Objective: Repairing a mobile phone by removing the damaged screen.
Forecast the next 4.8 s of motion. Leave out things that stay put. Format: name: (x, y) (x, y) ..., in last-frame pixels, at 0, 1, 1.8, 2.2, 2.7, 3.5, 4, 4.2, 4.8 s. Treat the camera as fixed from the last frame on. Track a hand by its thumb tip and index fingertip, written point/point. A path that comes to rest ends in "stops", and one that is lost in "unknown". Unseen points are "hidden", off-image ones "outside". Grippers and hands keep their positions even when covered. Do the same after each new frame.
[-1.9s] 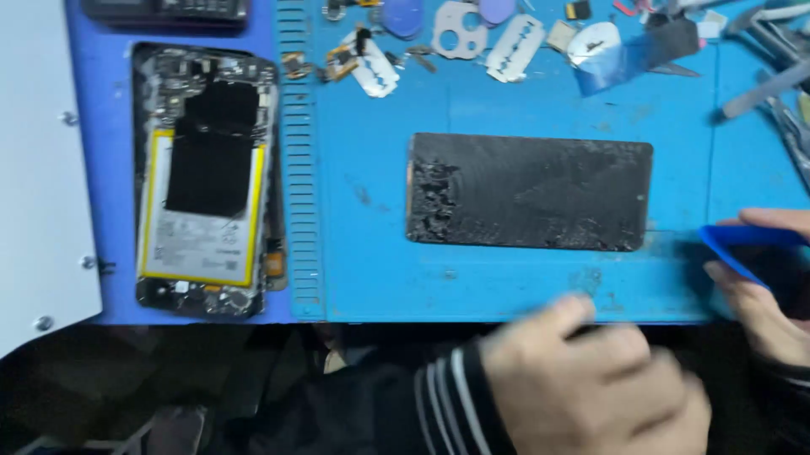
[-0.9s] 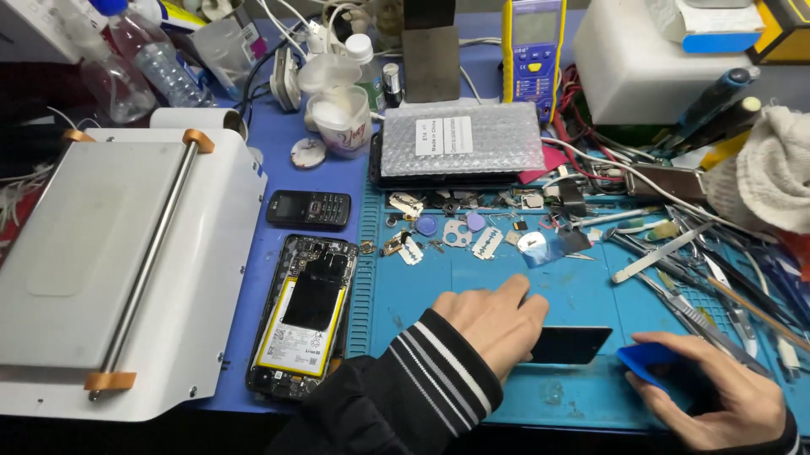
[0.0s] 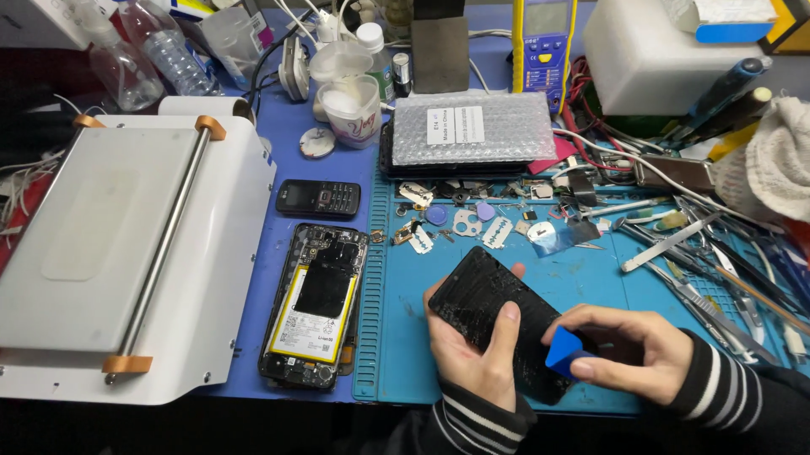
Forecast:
cracked black phone screen: (506, 324) (493, 326) (520, 332) (525, 348) (525, 343) (534, 350) (526, 351) stops
blue plastic pry tool: (566, 351) (536, 323) (603, 358) (684, 369) (691, 397) (652, 354) (617, 348) (634, 349) (628, 348)
left hand: (515, 315)/(474, 273) (437, 336)/(423, 271) (479, 337)/(511, 302) (581, 404)/(557, 308) (586, 391)/(563, 298) (570, 389)/(548, 314) stops
right hand: (579, 370)/(551, 343) (543, 347)/(528, 315) (607, 389)/(585, 340) (685, 389)/(679, 340) (712, 423)/(679, 374) (661, 363)/(660, 343) (643, 357)/(616, 340) (653, 353)/(639, 339) (646, 358)/(634, 340)

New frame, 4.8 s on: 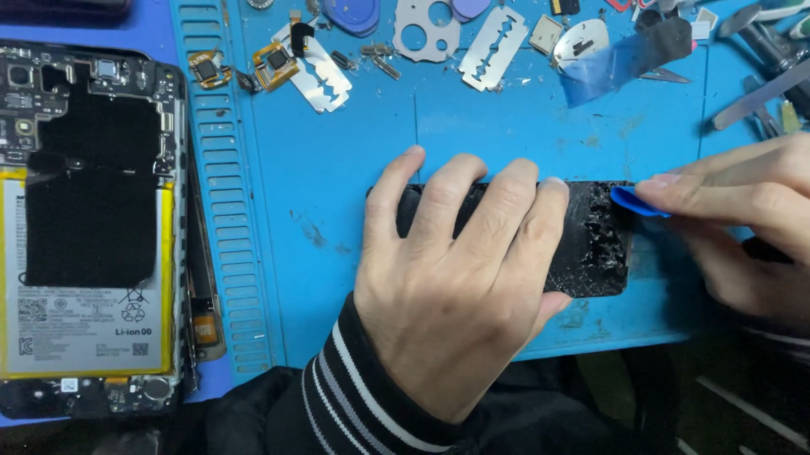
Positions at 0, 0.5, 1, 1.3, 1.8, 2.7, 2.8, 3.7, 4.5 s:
blue plastic pry tool: (639, 202) (635, 202) (622, 200) (627, 203) (620, 200) (620, 197) (602, 196) (624, 200) (618, 211)
left hand: (565, 288)/(553, 180) (563, 288)/(550, 178) (560, 293)/(547, 182) (558, 292)/(550, 182) (559, 295)/(548, 186) (557, 297)/(547, 188) (559, 296)/(546, 188) (553, 301)/(548, 190) (557, 305)/(547, 194)
right hand: (659, 213)/(658, 194) (652, 212)/(650, 196) (644, 215)/(634, 192) (649, 220)/(645, 196) (649, 217)/(634, 195) (652, 208)/(640, 189) (622, 202)/(615, 189) (652, 216)/(643, 198) (642, 214)/(636, 204)

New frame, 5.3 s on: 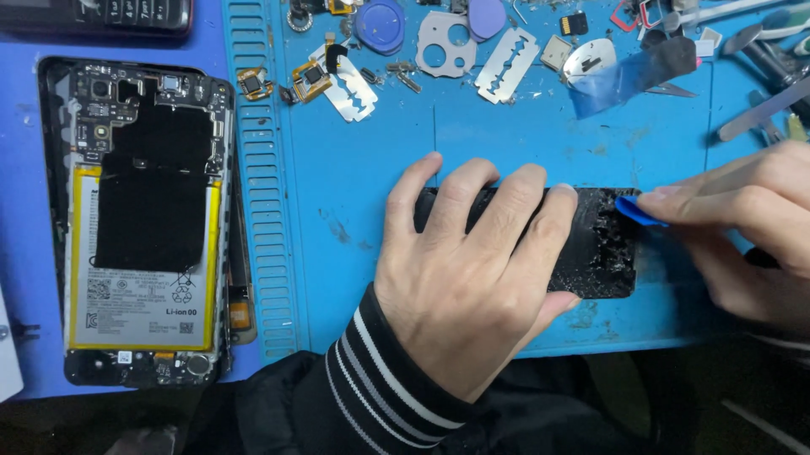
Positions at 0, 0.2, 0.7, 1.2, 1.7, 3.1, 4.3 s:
blue plastic pry tool: (639, 212) (636, 211) (629, 211) (626, 208) (624, 207) (626, 211) (636, 216)
right hand: (665, 223)/(657, 207) (657, 220)/(648, 207) (651, 219)/(642, 206) (652, 219)/(639, 200) (642, 216)/(638, 203) (649, 218)/(637, 206) (655, 229)/(650, 210)

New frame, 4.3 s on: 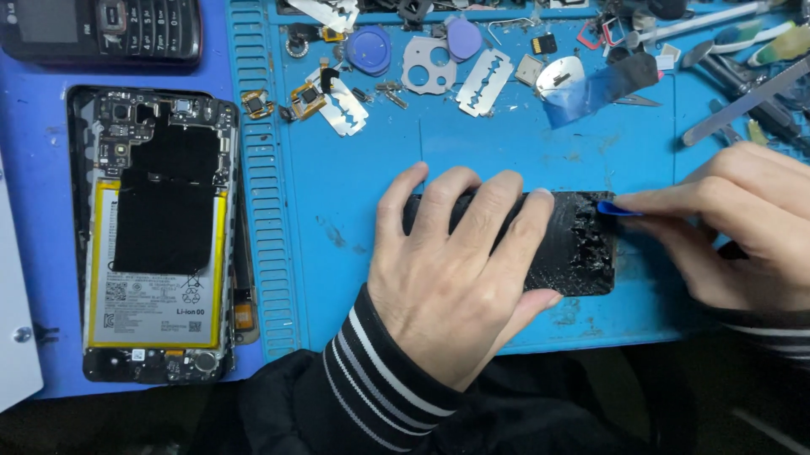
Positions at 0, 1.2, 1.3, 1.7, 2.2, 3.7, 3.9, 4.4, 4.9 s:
blue plastic pry tool: (618, 210) (596, 204) (619, 210) (603, 210) (604, 210) (615, 209) (623, 214) (623, 214) (612, 211)
right hand: (637, 222)/(630, 203) (617, 211)/(610, 199) (644, 223)/(638, 206) (623, 217)/(613, 207) (624, 215)/(613, 203) (633, 222)/(630, 205) (637, 231)/(638, 216) (642, 228)/(638, 208) (631, 224)/(628, 207)

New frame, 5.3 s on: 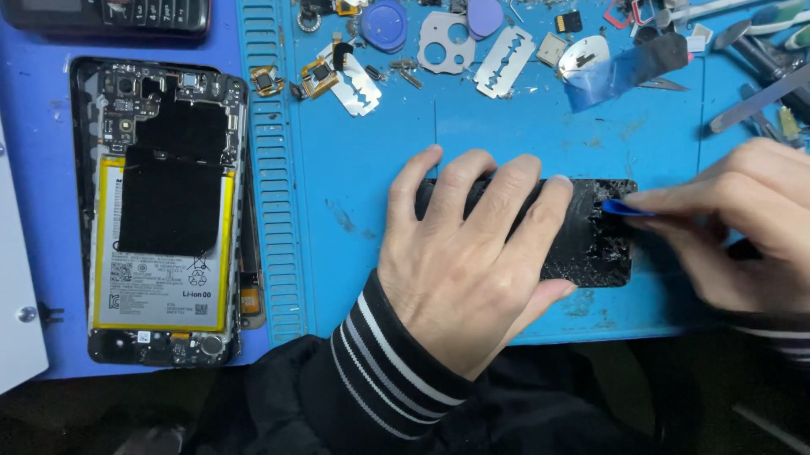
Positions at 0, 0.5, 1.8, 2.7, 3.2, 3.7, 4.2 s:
blue plastic pry tool: (625, 209) (658, 227) (632, 190) (592, 187) (607, 194) (644, 198) (633, 207)
left hand: (565, 288)/(558, 182) (573, 285)/(561, 184) (572, 284)/(572, 167) (571, 297)/(564, 183) (568, 300)/(572, 182) (561, 290)/(558, 189) (564, 290)/(555, 183)
right hand: (644, 223)/(642, 206) (672, 244)/(675, 220) (654, 211)/(653, 184) (634, 211)/(609, 192) (650, 213)/(629, 187) (648, 202)/(651, 183) (643, 221)/(649, 200)

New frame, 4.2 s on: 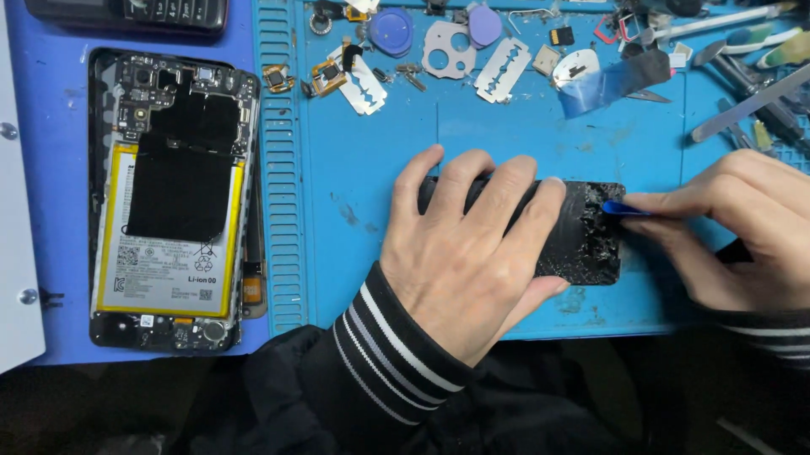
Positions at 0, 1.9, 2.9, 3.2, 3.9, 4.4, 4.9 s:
cracked black phone screen: (518, 231) (524, 240) (527, 224) (529, 228) (533, 223) (513, 219) (519, 221)
blue plastic pry tool: (623, 209) (596, 206) (587, 174) (585, 177) (615, 182) (618, 198) (629, 202)
left hand: (560, 284)/(551, 182) (563, 277)/(558, 173) (558, 279)/(566, 165) (566, 279)/(567, 165) (566, 277)/(569, 159) (554, 275)/(550, 168) (560, 278)/(554, 172)
right hand: (633, 223)/(637, 202) (624, 210)/(628, 190) (616, 198)/(613, 182) (617, 202)/(609, 186) (646, 197)/(644, 173) (636, 202)/(643, 189) (649, 215)/(652, 195)

